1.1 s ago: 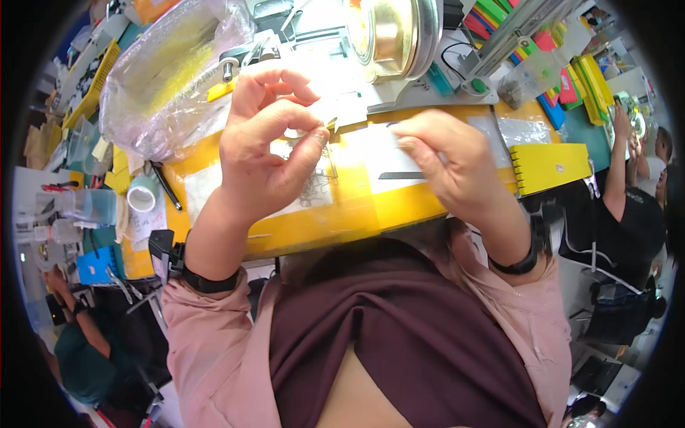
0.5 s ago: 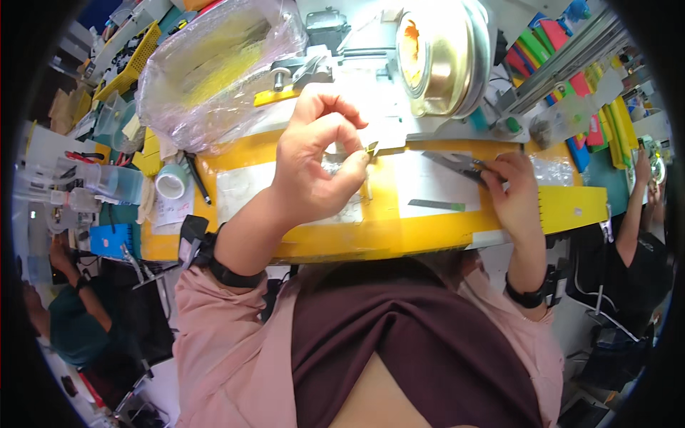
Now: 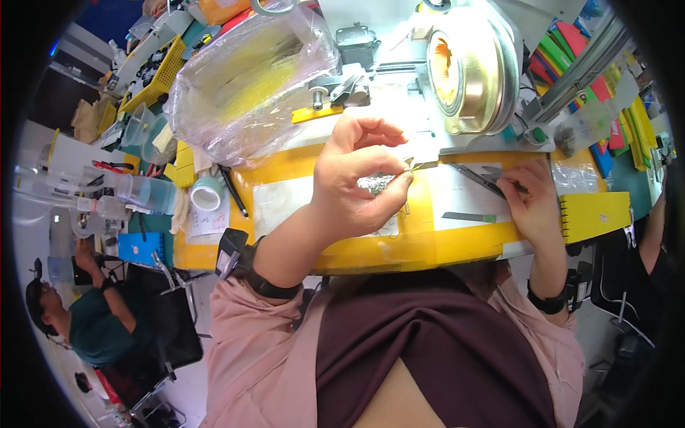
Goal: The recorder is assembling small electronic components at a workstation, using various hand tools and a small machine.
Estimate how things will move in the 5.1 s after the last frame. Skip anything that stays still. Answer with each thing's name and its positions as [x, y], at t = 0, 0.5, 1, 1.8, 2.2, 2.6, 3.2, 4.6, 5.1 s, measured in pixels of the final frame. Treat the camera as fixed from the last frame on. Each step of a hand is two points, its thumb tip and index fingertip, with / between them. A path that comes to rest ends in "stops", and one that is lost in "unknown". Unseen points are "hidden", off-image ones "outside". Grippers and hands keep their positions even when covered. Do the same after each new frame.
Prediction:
dark metal thread snips: [503, 179] [477, 210] [427, 192] [489, 190] [491, 199] stops
white squeeze bottle with teal tip: [624, 93] [624, 93] [624, 93] [624, 93] [624, 93] [616, 153] [498, 92] [626, 91] [626, 91]
left hand: [400, 177]/[401, 174] [397, 175]/[396, 174] [407, 175]/[403, 176] [389, 164]/[390, 162] [393, 166]/[396, 165] [411, 161]/[410, 160] [407, 167]/[403, 168] [393, 156]/[392, 156] [397, 164]/[396, 160]
right hand: [508, 185]/[510, 174] [478, 210]/[482, 195] [437, 198]/[437, 181] [500, 188]/[500, 180] [620, 87]/[629, 95] [635, 191]/[617, 106] [465, 113]/[455, 94] [584, 141]/[586, 133] [496, 219]/[498, 212]

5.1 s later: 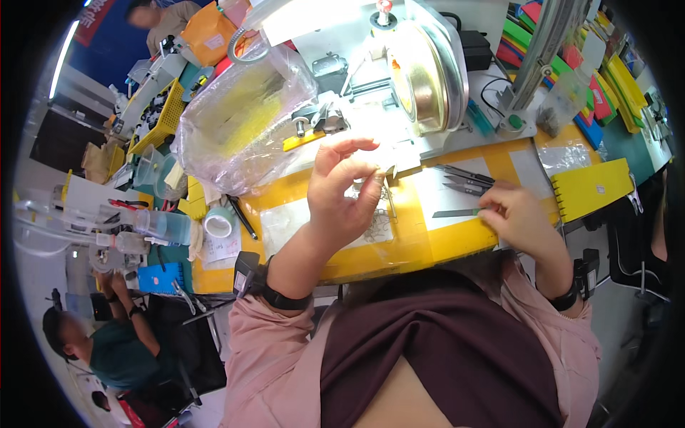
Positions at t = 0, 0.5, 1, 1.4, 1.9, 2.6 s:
thin grey strip with green end: [458, 213] [470, 194] [419, 171] [404, 164] [392, 159] [445, 212]
right hand: [488, 213]/[490, 205] [489, 210]/[492, 199] [444, 190]/[442, 186] [419, 177]/[421, 173] [405, 178]/[405, 175] [501, 172]/[504, 165]

